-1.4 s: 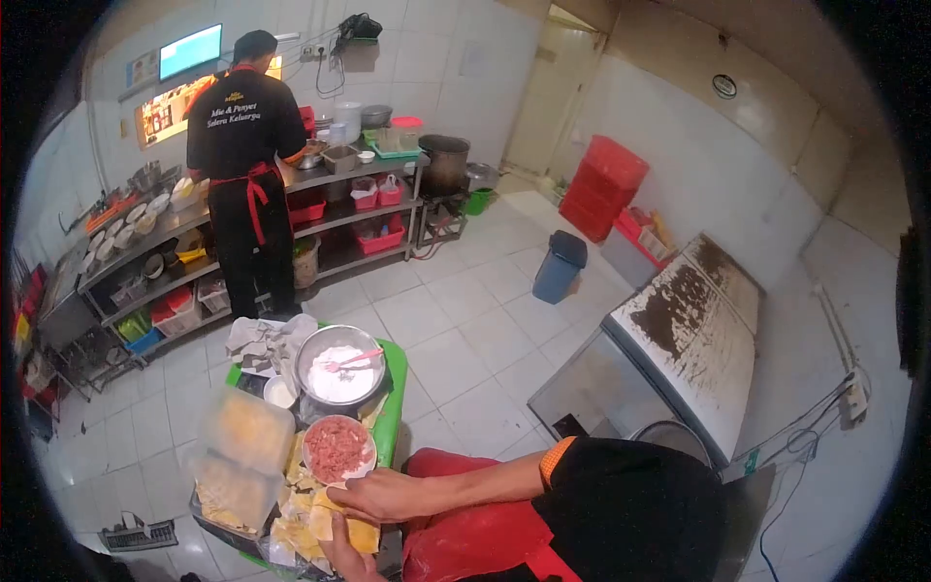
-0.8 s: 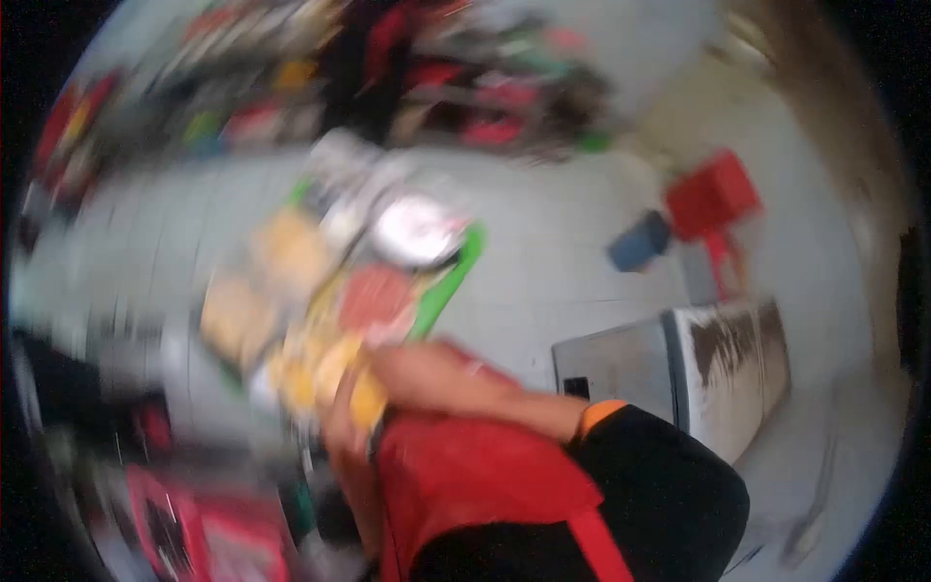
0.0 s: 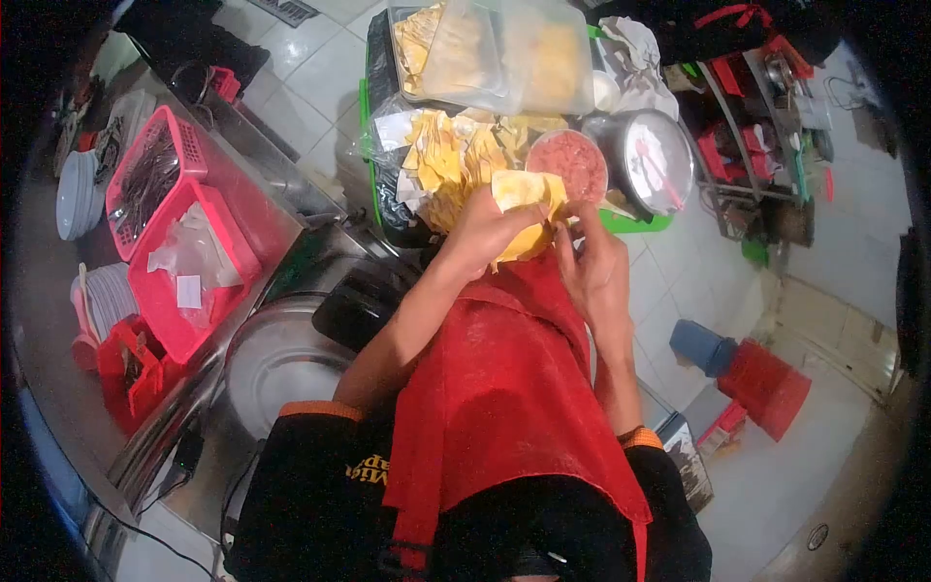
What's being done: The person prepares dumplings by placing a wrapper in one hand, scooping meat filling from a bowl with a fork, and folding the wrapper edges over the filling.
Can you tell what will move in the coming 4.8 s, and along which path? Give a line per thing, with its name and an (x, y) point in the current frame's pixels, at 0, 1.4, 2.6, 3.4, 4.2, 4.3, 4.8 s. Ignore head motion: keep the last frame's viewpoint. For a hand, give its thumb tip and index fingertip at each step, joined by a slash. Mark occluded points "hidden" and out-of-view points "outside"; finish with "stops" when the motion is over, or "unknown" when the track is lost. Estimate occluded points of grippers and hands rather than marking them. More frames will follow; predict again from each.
stack of yellow dumpling wrappers: (525, 212) (534, 208) (543, 207) (539, 225) (549, 233) stops
metal fork: (569, 227) (562, 240) (561, 254) (600, 225) (616, 237) (613, 243) (595, 252)
left hand: (545, 210)/(547, 193) (550, 214)/(549, 204) (551, 229)/(547, 216) (545, 198)/(553, 191) (536, 214)/(561, 206) stops
right hand: (561, 229)/(569, 216) (578, 231)/(577, 222) (572, 243)/(578, 235) (603, 246)/(607, 234) (619, 250)/(616, 239) (624, 254)/(624, 234) (605, 266)/(595, 234)

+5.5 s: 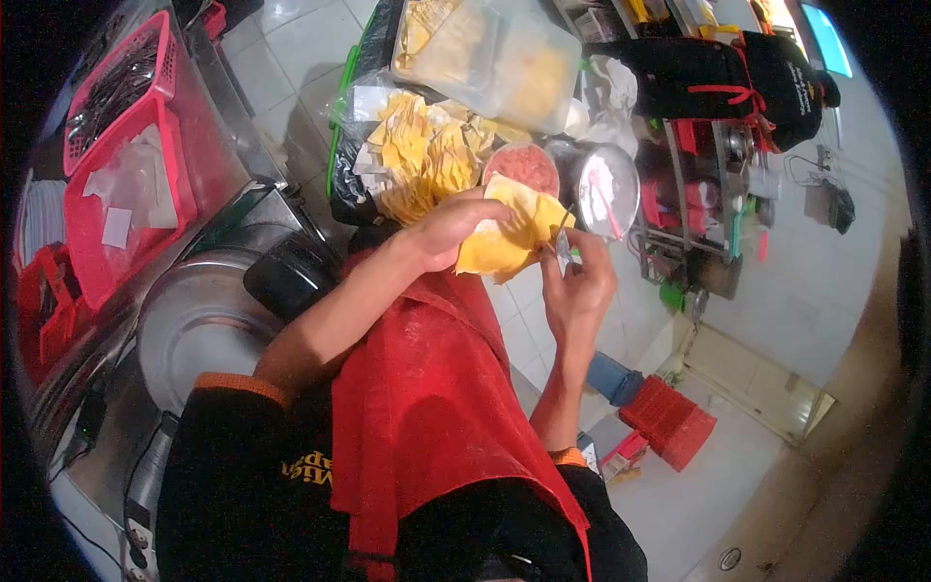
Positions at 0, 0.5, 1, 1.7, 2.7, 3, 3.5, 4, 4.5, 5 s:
stack of yellow dumpling wrappers: (514, 228) (514, 218) (515, 220) (519, 222) (515, 220) (516, 220) (512, 212) (509, 207) (500, 204) (496, 199)
metal fork: (564, 250) (528, 244) (566, 237) (571, 238) (547, 258) (558, 250) (554, 253) (539, 269) (506, 286) (505, 271)
left hand: (509, 214)/(528, 209) (529, 218)/(531, 196) (520, 233)/(530, 198) (520, 245)/(535, 198) (521, 240)/(529, 187) (520, 250)/(532, 195) (515, 236)/(522, 183) (518, 227)/(517, 181) (518, 217)/(504, 175) (514, 212)/(500, 173)
right hand: (553, 250)/(561, 237) (545, 250)/(547, 232) (553, 236)/(566, 234) (566, 239)/(568, 233) (537, 255)/(539, 251) (547, 250)/(547, 244) (542, 254)/(555, 239) (538, 266)/(542, 247) (521, 284)/(515, 266) (529, 281)/(523, 256)

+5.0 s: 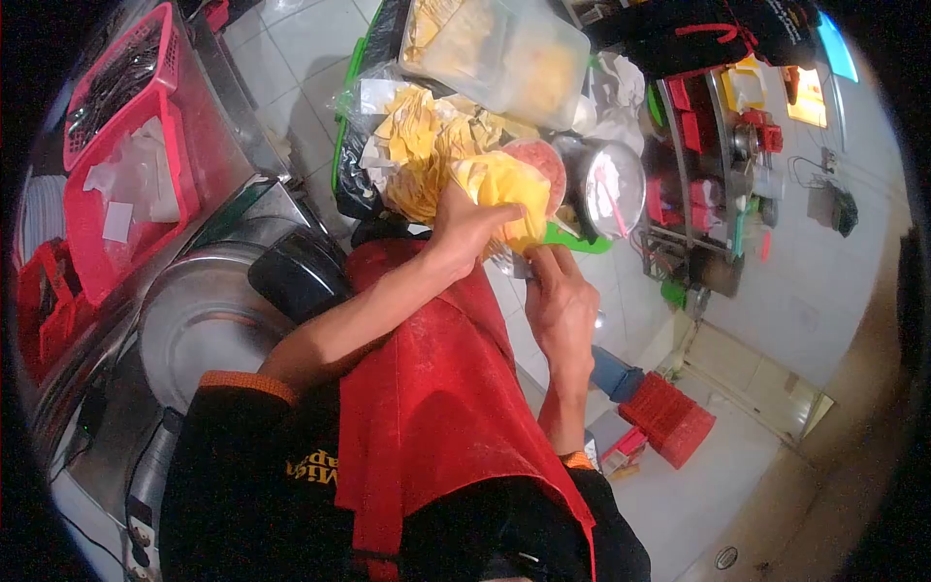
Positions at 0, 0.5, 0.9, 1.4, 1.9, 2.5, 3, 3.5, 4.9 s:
stack of yellow dumpling wrappers: (506, 195) (500, 192) (497, 194) (497, 191) (494, 186) (488, 181) (496, 190) (495, 194) (370, 103)
metal fork: (515, 268) (507, 272) (526, 275) (517, 244) (503, 241) (502, 243) (538, 266) (540, 283) (482, 236)
left hand: (524, 209)/(510, 169) (519, 202)/(503, 161) (519, 202)/(506, 165) (517, 199)/(510, 171) (514, 197)/(506, 165) (494, 183)/(487, 160) (500, 187)/(490, 161) (496, 182)/(489, 162) (382, 87)/(381, 73)
right hand: (538, 278)/(533, 253) (532, 283)/(525, 263) (543, 286)/(543, 267) (509, 246)/(523, 219) (502, 246)/(514, 221) (512, 255)/(516, 223) (536, 276)/(542, 247) (541, 296)/(539, 262) (474, 161)/(465, 163)

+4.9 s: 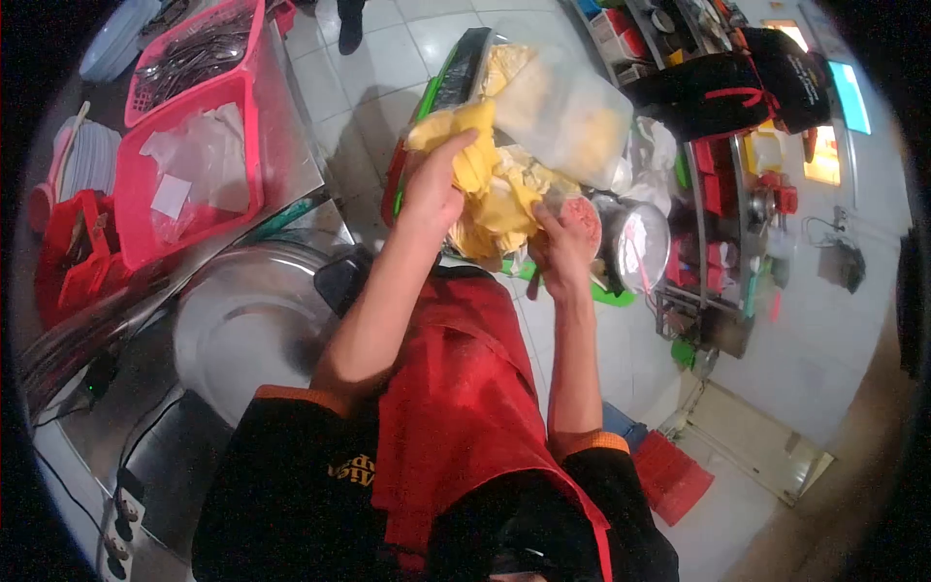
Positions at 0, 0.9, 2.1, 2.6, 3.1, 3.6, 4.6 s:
stack of yellow dumpling wrappers: (457, 143) (545, 173) (546, 195) (552, 198) (561, 193) (530, 168) (528, 178)
metal fork: (535, 276) (562, 230) (605, 212) (598, 236) (557, 257) (522, 277) (554, 256)
left hand: (471, 131)/(468, 117) (540, 181)/(550, 152) (545, 191)/(557, 170) (533, 193)/(556, 175) (527, 181)/(562, 163) (507, 159)/(523, 143) (508, 160)/(516, 146)
right hand: (537, 210)/(528, 210) (548, 219)/(567, 204) (578, 206)/(580, 203) (570, 224)/(583, 205) (539, 260)/(548, 231) (535, 314)/(529, 287) (553, 268)/(558, 244)

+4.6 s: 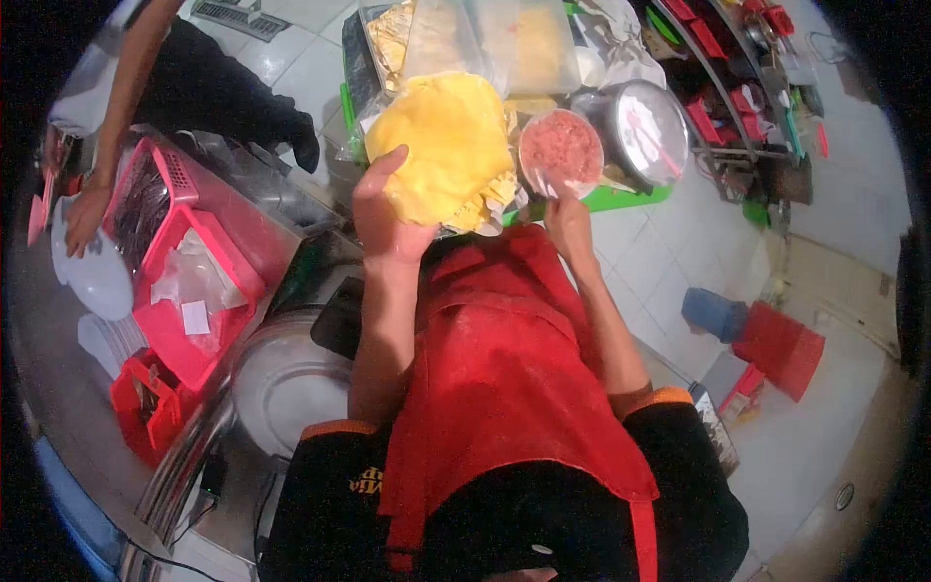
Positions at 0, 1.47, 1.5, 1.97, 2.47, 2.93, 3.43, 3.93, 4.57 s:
stack of yellow dumpling wrappers: (441, 148) (445, 154) (444, 154) (444, 162) (448, 171) (442, 244) (598, 300) (569, 391) (540, 443)
metal fork: (550, 189) (556, 190) (557, 190) (556, 193) (572, 204) (592, 183) (617, 171) (616, 198) (593, 209)
left hand: (399, 150)/(415, 121) (425, 169)/(416, 144) (428, 173)/(415, 147) (403, 148)/(426, 123) (430, 178)/(446, 148) (416, 259)/(422, 217) (592, 338)/(565, 318) (554, 428)/(547, 396) (528, 474)/(516, 450)
right hand: (555, 203)/(548, 175) (558, 209)/(552, 181) (558, 209)/(552, 181) (559, 217)/(553, 188) (576, 230)/(571, 204) (602, 194)/(589, 173) (633, 175)/(611, 165) (629, 199)/(611, 193) (601, 220)/(587, 202)

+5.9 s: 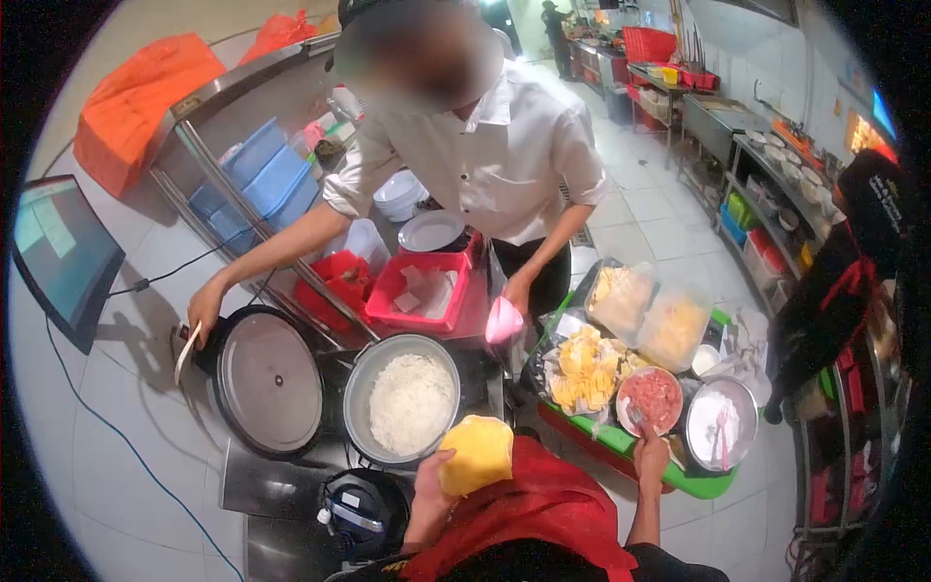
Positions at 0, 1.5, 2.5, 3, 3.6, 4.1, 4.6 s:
stack of yellow dumpling wrappers: (476, 454) (532, 454) (526, 450) (510, 456) (519, 463) (524, 464) (520, 455)
metal fork: (639, 419) (655, 433) (650, 435) (644, 429) (655, 436) stops
left hand: (450, 456)/(458, 442) (508, 447)/(521, 439) (502, 437)/(520, 436) (485, 445)/(502, 441) (496, 450)/(515, 446) (503, 451)/(520, 448) (499, 442)/(518, 440)
right hand: (644, 437)/(642, 425) (668, 450)/(664, 440) (655, 455)/(659, 441) (653, 445)/(652, 436) (658, 454)/(657, 438) stops

